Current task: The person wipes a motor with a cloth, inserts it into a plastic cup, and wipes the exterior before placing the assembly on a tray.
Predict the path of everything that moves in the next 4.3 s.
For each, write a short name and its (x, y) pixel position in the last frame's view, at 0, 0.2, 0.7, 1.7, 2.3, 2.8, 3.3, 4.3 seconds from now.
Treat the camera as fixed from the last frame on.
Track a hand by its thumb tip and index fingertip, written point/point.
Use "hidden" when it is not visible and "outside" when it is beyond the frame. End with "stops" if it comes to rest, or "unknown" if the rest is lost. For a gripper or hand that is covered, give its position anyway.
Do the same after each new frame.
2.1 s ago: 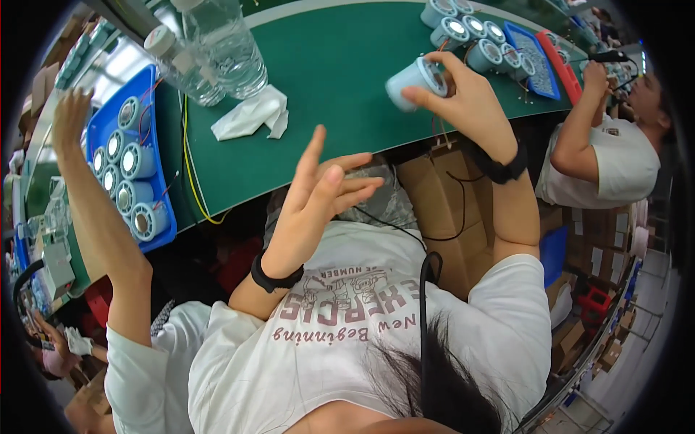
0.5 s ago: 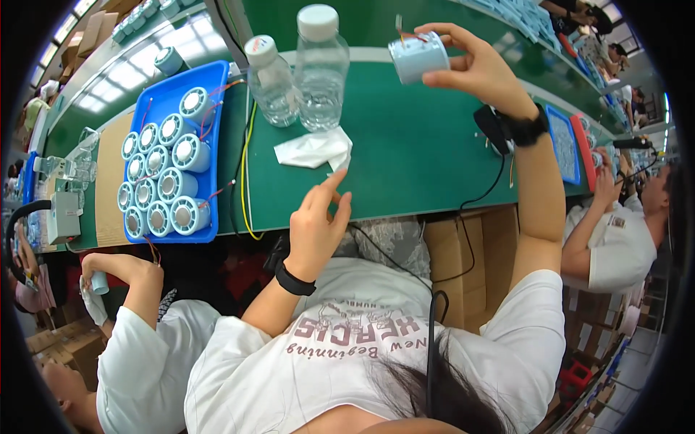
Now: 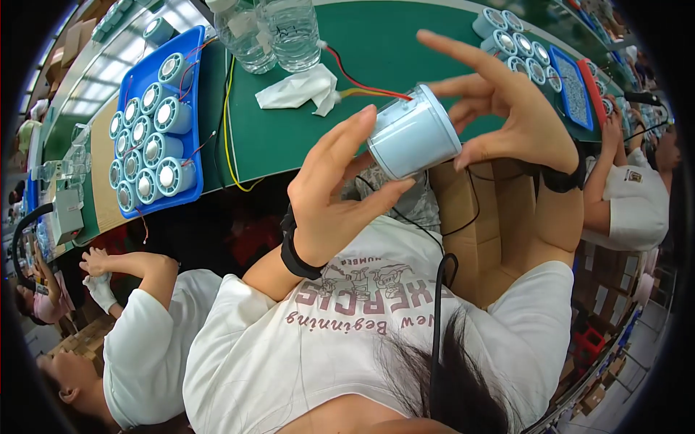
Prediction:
light blue motor cup with wires: (414, 132) (407, 138) (395, 142) (465, 13) hidden hidden hidden hidden
light blue motor cup with wires: hidden hidden hidden hidden outside outside outside (406, 162)
left hand: (400, 178)/(377, 118) (403, 188)/(364, 108) (399, 189)/(366, 113) (321, 117)/(323, 111) (326, 120)/(325, 114) (330, 134)/(328, 119) (327, 130)/(328, 119) (394, 216)/(367, 130)
right hand: (457, 166)/(421, 78) (447, 158)/(413, 83) (455, 189)/(406, 95) (468, 22)/outside outside outside outside (445, 201)/(400, 107)

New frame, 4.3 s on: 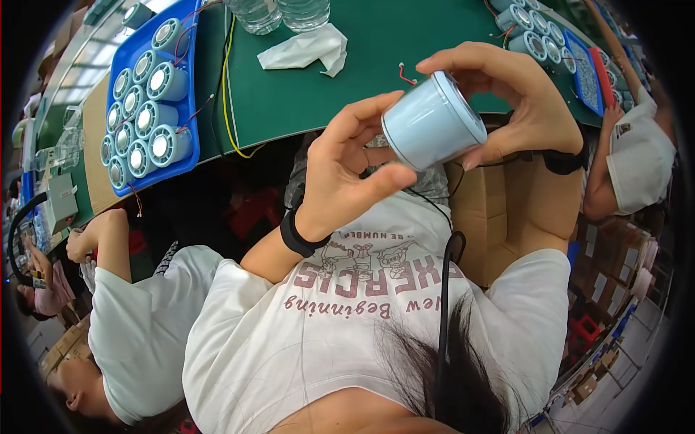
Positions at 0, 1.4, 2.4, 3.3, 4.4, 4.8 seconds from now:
light blue motor cup with wires: (432, 122) (488, 3) stops
left hand: (416, 181)/(385, 87) (324, 101)/(322, 67) (310, 85)/(317, 79) (326, 86)/(325, 79) (324, 94)/(328, 79) (404, 103)/(393, 45)
right hand: (469, 168)/(425, 64) outside outside outside outside (475, 54)/outside

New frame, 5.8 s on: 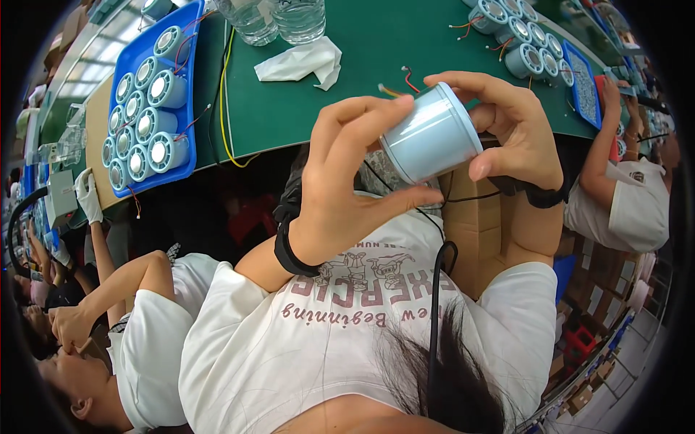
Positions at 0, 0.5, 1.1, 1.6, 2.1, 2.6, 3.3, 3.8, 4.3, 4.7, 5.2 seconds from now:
light blue motor cup with wires: (430, 135) (421, 145) (437, 70) (494, 38) (499, 41) stops
light blue motor cup with wires: (155, 7) (155, 7) (155, 7) (155, 7) outside outside outside (414, 118) (393, 134) (388, 123) (476, 44)
left hand: (424, 195)/(392, 98) (383, 152)/(413, 146) (349, 125)/(376, 122) (260, 106)/(289, 94) (302, 95)/(313, 98) (296, 114)/(304, 120) (331, 128)/(328, 113) (406, 158)/(375, 98) (396, 184)/(355, 85) (345, 121)/(384, 101) (329, 105)/(358, 103)
right hand: (475, 181)/(434, 82) (480, 150)/(427, 94) (428, 110)/(436, 49) (485, 34)/(504, 18) outside outside outside (468, 160)/(421, 48) (450, 179)/(403, 62) (444, 162)/(402, 66) (463, 55)/(487, 29)

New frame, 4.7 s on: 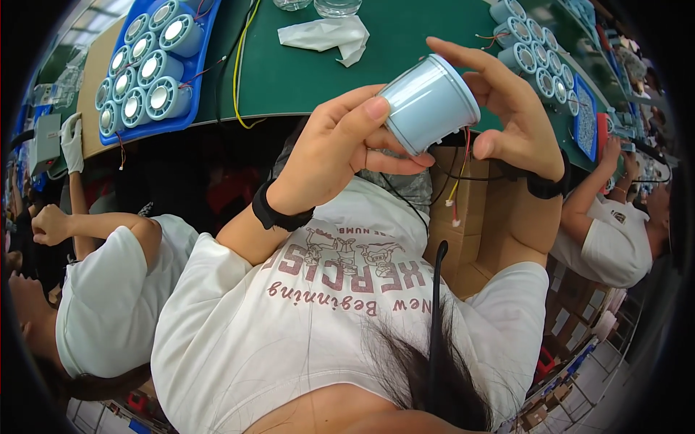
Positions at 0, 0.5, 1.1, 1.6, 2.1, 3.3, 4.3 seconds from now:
light blue motor cup with wires: (429, 104) (500, 58) outside stops
left hand: (378, 96)/(412, 88) (351, 81)/(376, 86) (364, 88)/(373, 92) (368, 101)/(372, 95) (398, 88)/(404, 65) (392, 102)/(402, 90) (443, 93)/(455, 80)
right hand: (471, 154)/(439, 58) (484, 65)/(512, 47) outside (391, 8)/(378, 9) (385, 6)/(373, 7) stops

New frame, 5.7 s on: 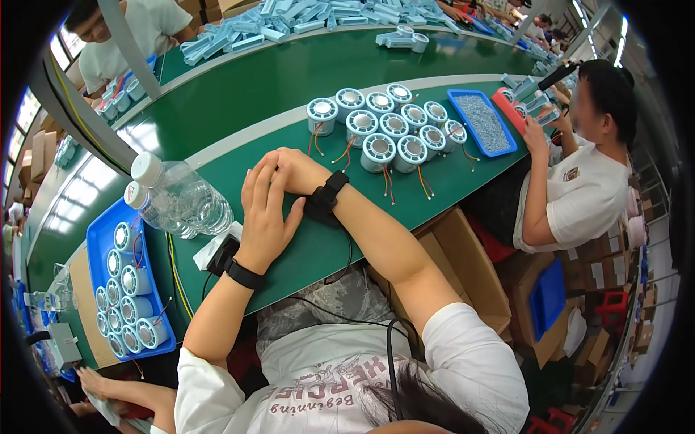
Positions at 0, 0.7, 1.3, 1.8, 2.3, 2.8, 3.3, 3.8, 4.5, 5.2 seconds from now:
left hand: (293, 199)/(290, 166) (299, 205)/(292, 165) (305, 203)/(291, 162) (317, 211)/(313, 171) (311, 212)/(310, 172) (314, 207)/(315, 166) (306, 207)/(304, 167) (307, 207)/(307, 170) (309, 214)/(308, 185) (314, 213)/(315, 189)

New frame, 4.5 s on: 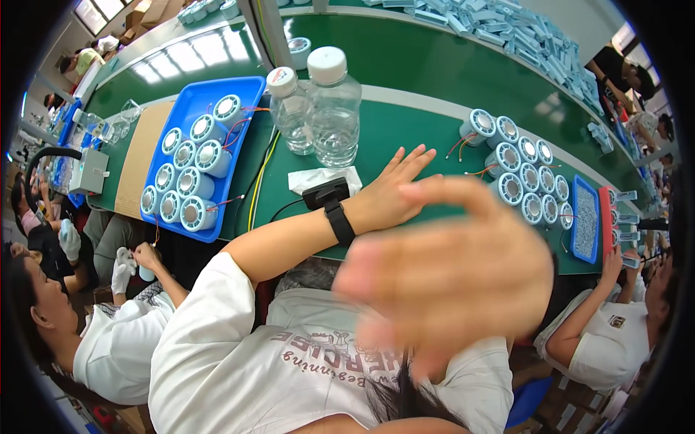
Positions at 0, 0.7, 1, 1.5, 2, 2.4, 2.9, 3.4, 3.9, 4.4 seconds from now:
light blue motor cup with wires: (299, 52) (299, 52) (299, 52) (299, 52) (299, 52) (299, 52) (355, 47) (454, 179) (456, 183) (460, 189)
left hand: (417, 201)/(433, 176) (420, 203)/(435, 184) (421, 204)/(433, 184) (420, 204)/(431, 186) (421, 205)/(431, 187) (422, 203)/(432, 183) (425, 208)/(436, 186) (435, 177)/(447, 199) (431, 190)/(442, 160) (417, 209)/(444, 142)
right hand: (416, 330)/(385, 301) (415, 101)/(418, 96) (413, 103)/(414, 98) (412, 104)/(415, 100) (412, 104)/(416, 100) (415, 105)/(422, 98) (381, 66)/(391, 44) (462, 205)/(471, 137) (474, 230)/(532, 166) (446, 224)/(511, 175)

